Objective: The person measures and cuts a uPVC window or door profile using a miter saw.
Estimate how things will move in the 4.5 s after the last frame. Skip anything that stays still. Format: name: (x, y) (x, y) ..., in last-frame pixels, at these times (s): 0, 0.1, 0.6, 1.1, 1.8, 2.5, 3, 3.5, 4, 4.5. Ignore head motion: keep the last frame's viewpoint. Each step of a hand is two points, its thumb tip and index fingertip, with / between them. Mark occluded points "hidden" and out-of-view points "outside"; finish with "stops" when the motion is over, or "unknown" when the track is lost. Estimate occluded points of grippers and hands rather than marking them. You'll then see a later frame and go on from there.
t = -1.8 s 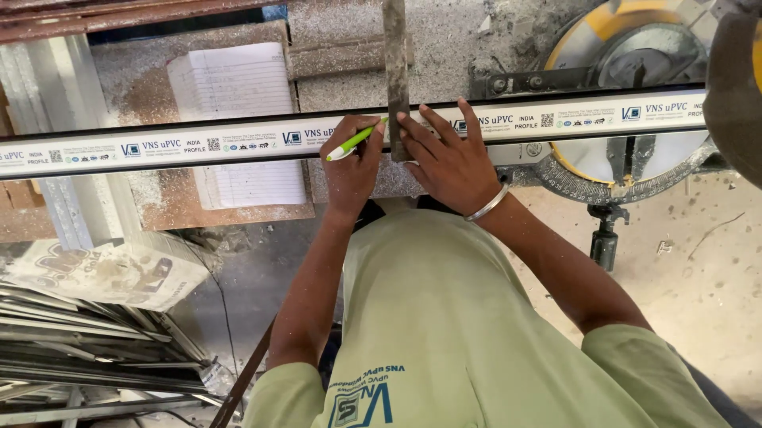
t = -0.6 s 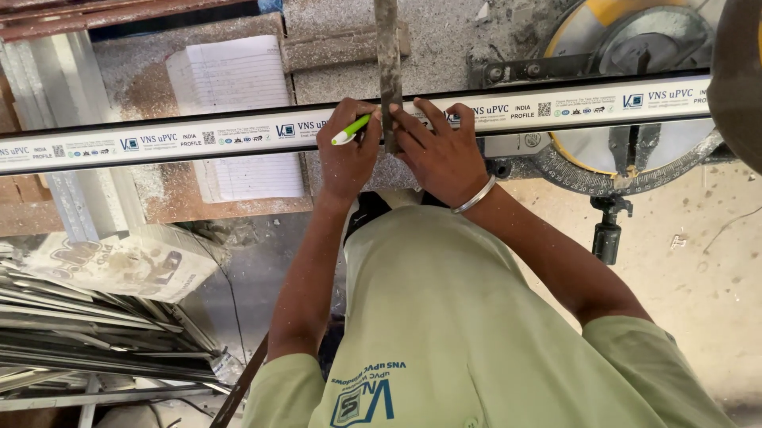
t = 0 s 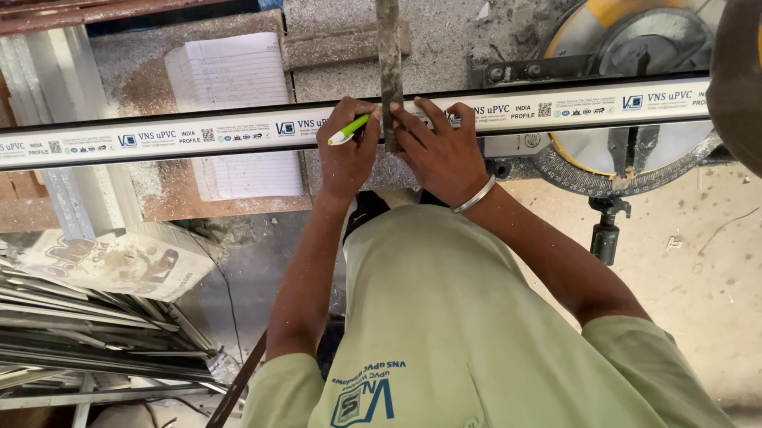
left hand: (377, 108)/(372, 110) (374, 112)/(370, 115) (375, 117)/(372, 121) (376, 118)/(373, 120) (378, 125)/(374, 128) (375, 118)/(372, 118) (379, 113)/(376, 109) (379, 115)/(376, 115) (380, 117)/(377, 119) (382, 123)/(376, 127)

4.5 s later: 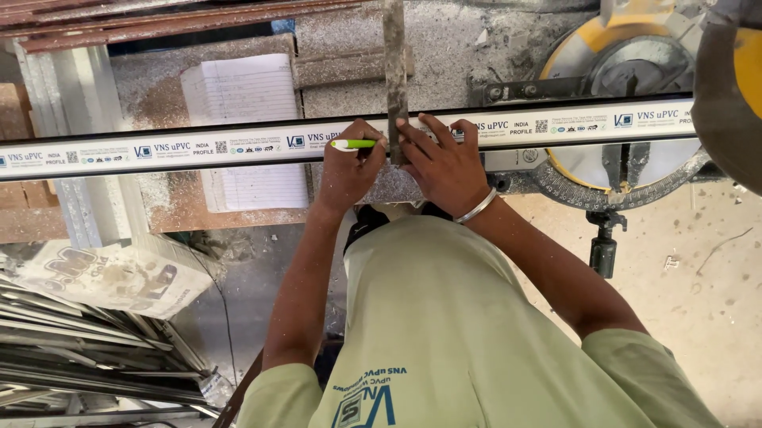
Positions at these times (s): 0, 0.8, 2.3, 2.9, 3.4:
green and white pen: (355, 144) (357, 117) (304, 220) (236, 207) (250, 194)
metal try square: (396, 86) (398, 90) (386, 163) (374, 176) (376, 172)
left hand: (384, 140)/(378, 145) (385, 122)/(379, 123) (316, 201)/(319, 191) (256, 206)/(255, 220) (275, 204)/(259, 214)
right hand: (405, 169)/(403, 141) (405, 168)/(402, 140) (416, 222)/(415, 198) (399, 211)/(388, 198) (410, 197)/(407, 183)

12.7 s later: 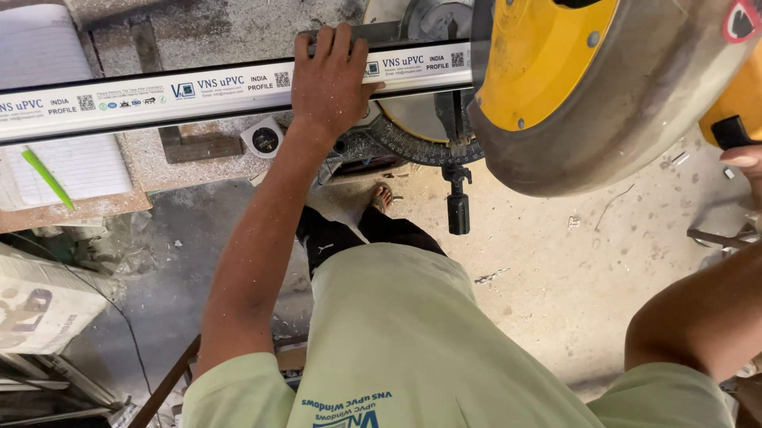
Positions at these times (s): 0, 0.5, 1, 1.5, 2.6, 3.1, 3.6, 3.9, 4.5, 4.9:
white uPVC profile piece: (220, 88) (218, 87) (222, 82) (243, 77) (226, 87) (226, 80) (319, 100) (328, 157) outside outside
yellow miter saw head: hidden hidden hidden (576, 90) (527, 79) (614, 100) (719, 126) stops
left hand: (377, 81)/(361, 40) (377, 82)/(360, 40) (378, 83)/(363, 39) (377, 87)/(361, 43) (368, 82)/(353, 40) (379, 73)/(361, 31) (281, 102)/(261, 54) (246, 133)/(235, 101) (439, 385)/(462, 390) outside

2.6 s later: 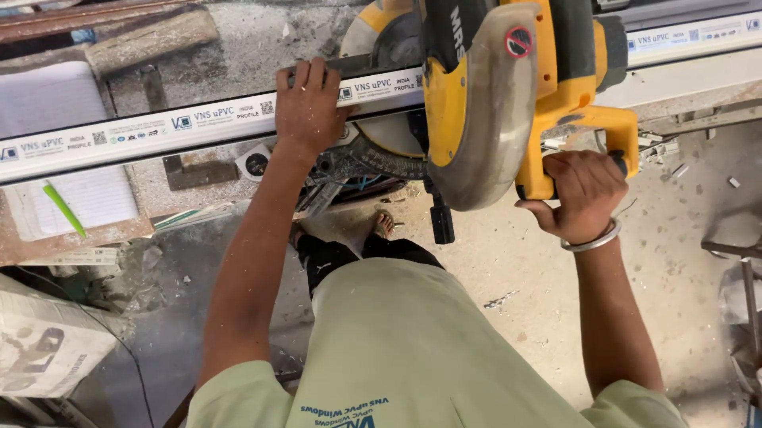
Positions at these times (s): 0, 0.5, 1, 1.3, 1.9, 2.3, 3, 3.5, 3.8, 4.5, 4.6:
white uPVC profile piece: (208, 120) (206, 114) (278, 122) (297, 173) outside outside outside outside outside hidden hidden
long white uPVC profile: (697, 36) (697, 36) hidden hidden hidden hidden hidden hidden hidden (649, 138) (647, 138)
yellow miter saw head: (506, 95) (591, 105) (698, 117) stops
left hand: (350, 110)/(332, 74) (357, 101)/(337, 66) (269, 133)/(247, 92) (240, 163)/(228, 136) (438, 399)/(461, 404) outside outside (405, 338)/(414, 328) (427, 353)/(415, 343) (691, 160)/(699, 121) (690, 158)/(703, 122)

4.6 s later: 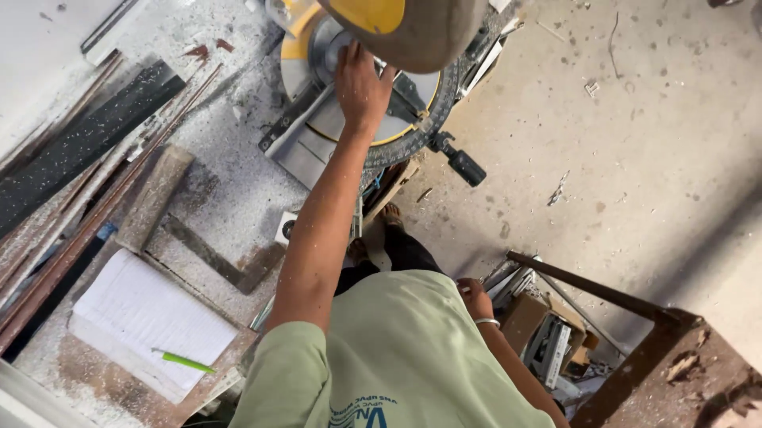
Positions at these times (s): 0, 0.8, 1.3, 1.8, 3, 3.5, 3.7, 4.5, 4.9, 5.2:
long white uPVC profile: (381, 67) (302, 227) (282, 283) (245, 300) stops
small white tape measure: (288, 228) (288, 228) (298, 258) (287, 258) (238, 352) (207, 301) (205, 291) (246, 224) (245, 221) (251, 216)
left hand: (395, 63)/(371, 39) (210, 403)/(183, 396) outside (331, 383)/(333, 377) (200, 408)/(190, 405) outside outside outside (360, 375)/(358, 372) (361, 364)/(356, 356)
right hand: (460, 286)/(460, 279) (360, 256)/(354, 247) (319, 260)/(324, 234) (311, 260)/(307, 228) (292, 304)/(278, 277) (295, 198)/(299, 189) (276, 214)/(281, 199) (265, 224)/(265, 211) (265, 223)/(269, 209) (269, 217)/(271, 203)

